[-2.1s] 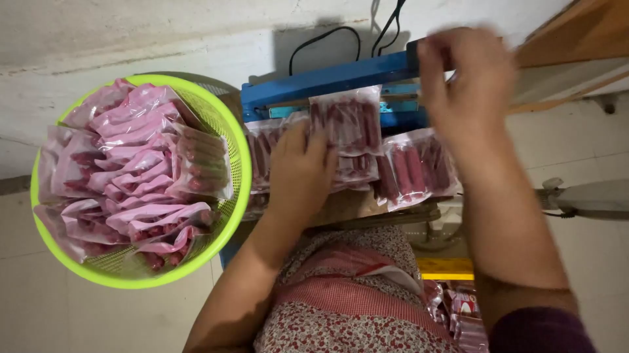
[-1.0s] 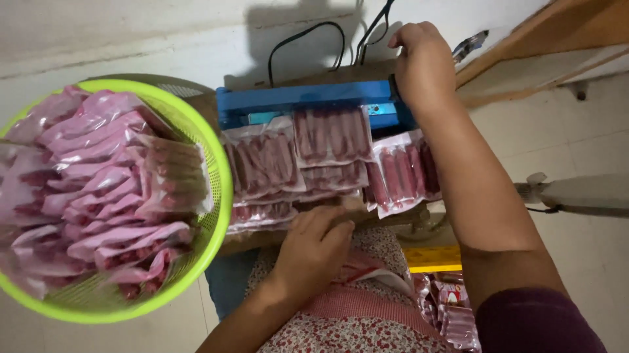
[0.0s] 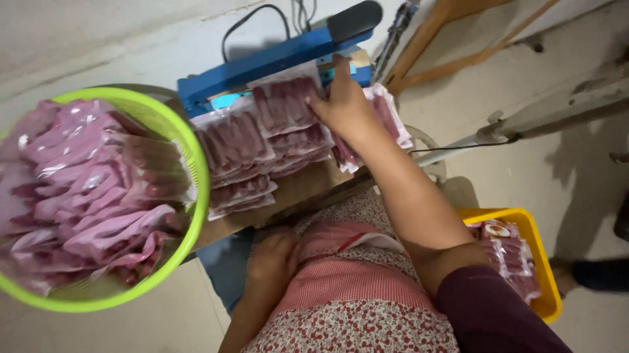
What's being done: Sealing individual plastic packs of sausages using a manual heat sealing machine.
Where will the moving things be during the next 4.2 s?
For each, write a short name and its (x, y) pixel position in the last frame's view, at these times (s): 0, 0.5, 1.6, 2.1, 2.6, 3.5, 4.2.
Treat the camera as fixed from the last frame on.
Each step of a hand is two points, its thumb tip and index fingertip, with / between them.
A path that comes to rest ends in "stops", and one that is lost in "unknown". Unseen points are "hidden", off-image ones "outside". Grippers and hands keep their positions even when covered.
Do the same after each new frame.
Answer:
plastic pack of sausages: (288, 101) (284, 104) (366, 128) (366, 140) (411, 168) (519, 262) hidden
small stack of sausage packs: (378, 127) (378, 127) (378, 127) (364, 134) (415, 160) (518, 257) hidden
left hand: (296, 248)/(297, 242) (296, 251)/(295, 242) (315, 217)/(309, 193) (359, 149)/(356, 158) (408, 174)/(408, 165) (343, 206)/(342, 191) (240, 221)/(210, 208)
right hand: (309, 97)/(336, 56) (300, 101)/(314, 73) (387, 104)/(408, 84) (377, 136)/(383, 113) (423, 170)/(440, 142) (496, 270)/(507, 271) (347, 175)/(350, 169)

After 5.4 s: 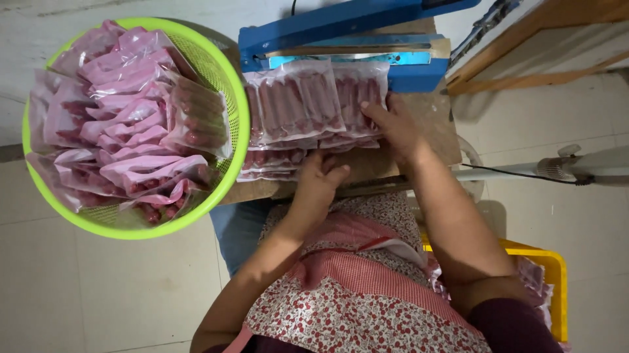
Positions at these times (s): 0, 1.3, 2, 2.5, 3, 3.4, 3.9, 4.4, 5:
tall stack of sausage packs: (293, 110) (281, 124) (285, 140) (268, 209) (273, 221) (309, 227) (480, 251) outside (440, 301)
left hand: (353, 160)/(331, 144) (256, 173)/(257, 178) (274, 161)/(272, 160) (236, 225)/(241, 224) (265, 237)/(263, 225) (295, 226)/(291, 240) (502, 275)/(490, 226) outside (472, 255)/(476, 242)
right hand: (349, 104)/(361, 93) (271, 92)/(283, 81) (249, 126)/(268, 103) (236, 198)/(266, 156) (262, 207)/(274, 164) (352, 228)/(332, 177) (487, 249)/(460, 216) (515, 341)/(506, 333) (466, 312)/(474, 333)

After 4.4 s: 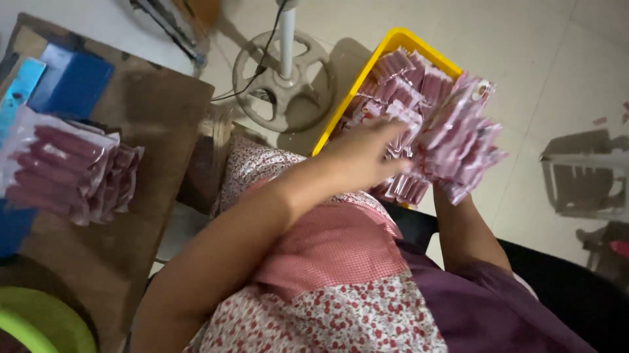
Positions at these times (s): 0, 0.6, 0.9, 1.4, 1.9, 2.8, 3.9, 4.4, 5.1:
tall stack of sausage packs: (457, 137) (380, 153) (366, 140) hidden hidden hidden hidden hidden hidden
plastic pack of sausages: outside outside outside outside outside outside outside (36, 191) (4, 158)
left hand: (414, 170)/(412, 130) (286, 146)/(283, 130) (268, 153)/(265, 135) (198, 242)/(180, 214) outside outside outside outside outside
right hand: (420, 128)/(416, 128) (396, 140)/(416, 144) (354, 153)/(367, 143) (250, 186)/(240, 169) (222, 221)/(213, 215) (197, 206)/(182, 199) outside (3, 141)/(17, 144) outside

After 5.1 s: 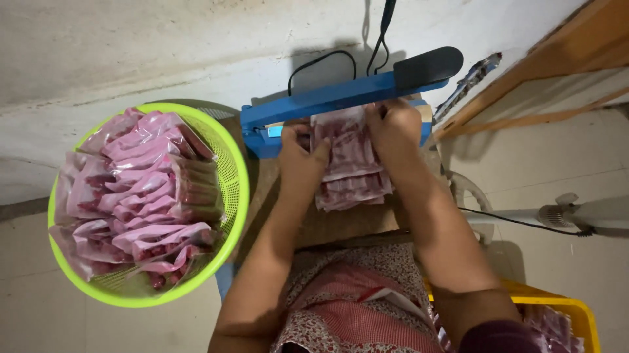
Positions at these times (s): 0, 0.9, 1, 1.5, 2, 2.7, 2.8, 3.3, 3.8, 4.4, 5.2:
blue heat sealer with lever arm: (349, 94) (349, 94) (347, 95) (346, 108) (344, 116) (344, 104) (346, 105) (344, 97) stops
plastic pack of sausages: (346, 142) (341, 147) (341, 147) (341, 147) (341, 147) (341, 147) (341, 147) (340, 147) (338, 151) (434, 194) (411, 197)
plastic pack of sausages: (197, 188) (197, 188) (197, 188) (197, 188) (197, 188) (197, 188) (197, 188) (198, 187) (194, 170) (289, 199) (373, 195)
left hand: (328, 139)/(307, 130) (284, 204)/(276, 195) (264, 230)/(258, 218) (211, 242)/(204, 236) (180, 232)/(172, 229) (150, 187)/(140, 169) (165, 172)/(151, 151) (180, 158)/(177, 158) (173, 157)/(168, 158) (260, 165)/(256, 169) (345, 174)/(344, 147)
right hand: (369, 106)/(375, 114) (404, 95)/(415, 78) (406, 43)/(420, 35) (412, 57)/(421, 39) (418, 74)/(410, 62) (431, 51)/(431, 46) (435, 47)/(440, 44) (365, 131)/(377, 133) (364, 138)/(368, 134) (450, 186)/(464, 167) (367, 200)/(377, 187)

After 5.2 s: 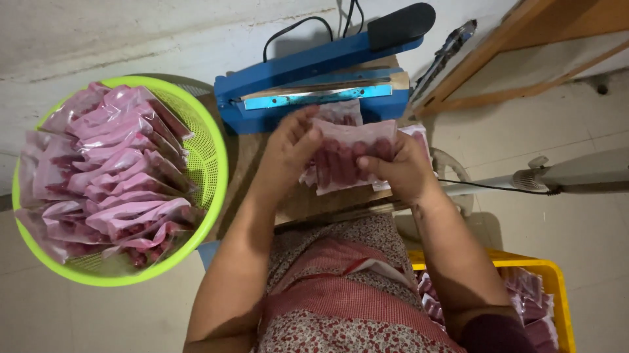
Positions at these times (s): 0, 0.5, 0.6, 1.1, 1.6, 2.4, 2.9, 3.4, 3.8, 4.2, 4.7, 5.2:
blue heat sealer with lever arm: (319, 59) (319, 59) (319, 59) (319, 59) (319, 59) (317, 73) (311, 84) (320, 82) (324, 64) (315, 65) stops
plastic pack of sausages: (352, 154) (340, 152) (333, 142) (329, 107) (331, 106) (330, 114) (330, 114) (330, 114) (330, 114) (329, 114) (327, 114) (341, 116)
left hand: (323, 133)/(322, 108) (308, 123)/(312, 120) (304, 110)/(305, 108) (310, 110)/(301, 102) (306, 110)/(301, 107) (247, 198)/(249, 190) (197, 205)/(194, 194) (110, 154)/(107, 141) (150, 254)/(145, 222) (170, 259)/(158, 240) (169, 258)/(160, 231) (175, 247)/(172, 230)
right hand: (346, 160)/(355, 146) (372, 122)/(368, 127) (365, 111)/(361, 114) (350, 70)/(354, 79) (351, 90)/(360, 81) (385, 9)/outside (390, 30)/(382, 18) (396, 14)/(396, 11) (435, 35)/(447, 19) (366, 99)/(379, 118) (346, 104)/(363, 99) (365, 109)/(380, 83)

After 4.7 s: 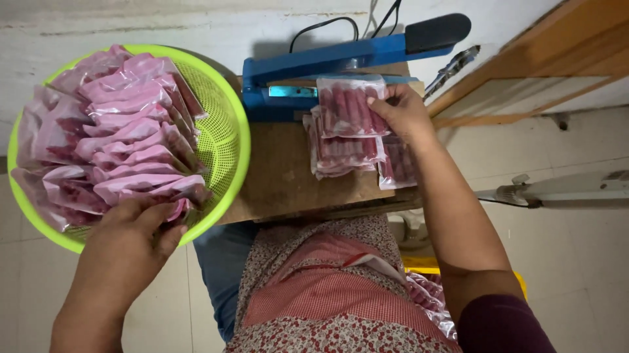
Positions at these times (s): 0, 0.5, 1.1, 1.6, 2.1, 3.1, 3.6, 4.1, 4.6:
blue heat sealer with lever arm: (349, 55) (349, 55) (349, 55) (349, 55) (349, 55) (349, 55) (349, 55) (349, 55) (343, 71)
plastic pack of sausages: (353, 106) (373, 107) (409, 157) (423, 147) stops
plastic pack of sausages: (169, 211) (174, 206) (174, 199) (371, 170) (358, 172) (354, 127) (345, 109) (353, 103) (353, 103)
left hand: (180, 231)/(173, 202) (187, 220)/(186, 202) (134, 210)/(126, 195) (378, 175)/(356, 167) (340, 157)/(340, 150) (324, 104)/(321, 114) (313, 87)/(310, 90) (297, 108)/(292, 106) (300, 179)/(298, 171)
right hand: (368, 100)/(383, 98) (391, 105)/(406, 83) (430, 146)/(448, 126) (353, 190)/(349, 185) (376, 160)/(366, 156) (389, 101)/(382, 103) (371, 77)/(368, 77) (429, 71)/(425, 68) (404, 26)/(412, 18)

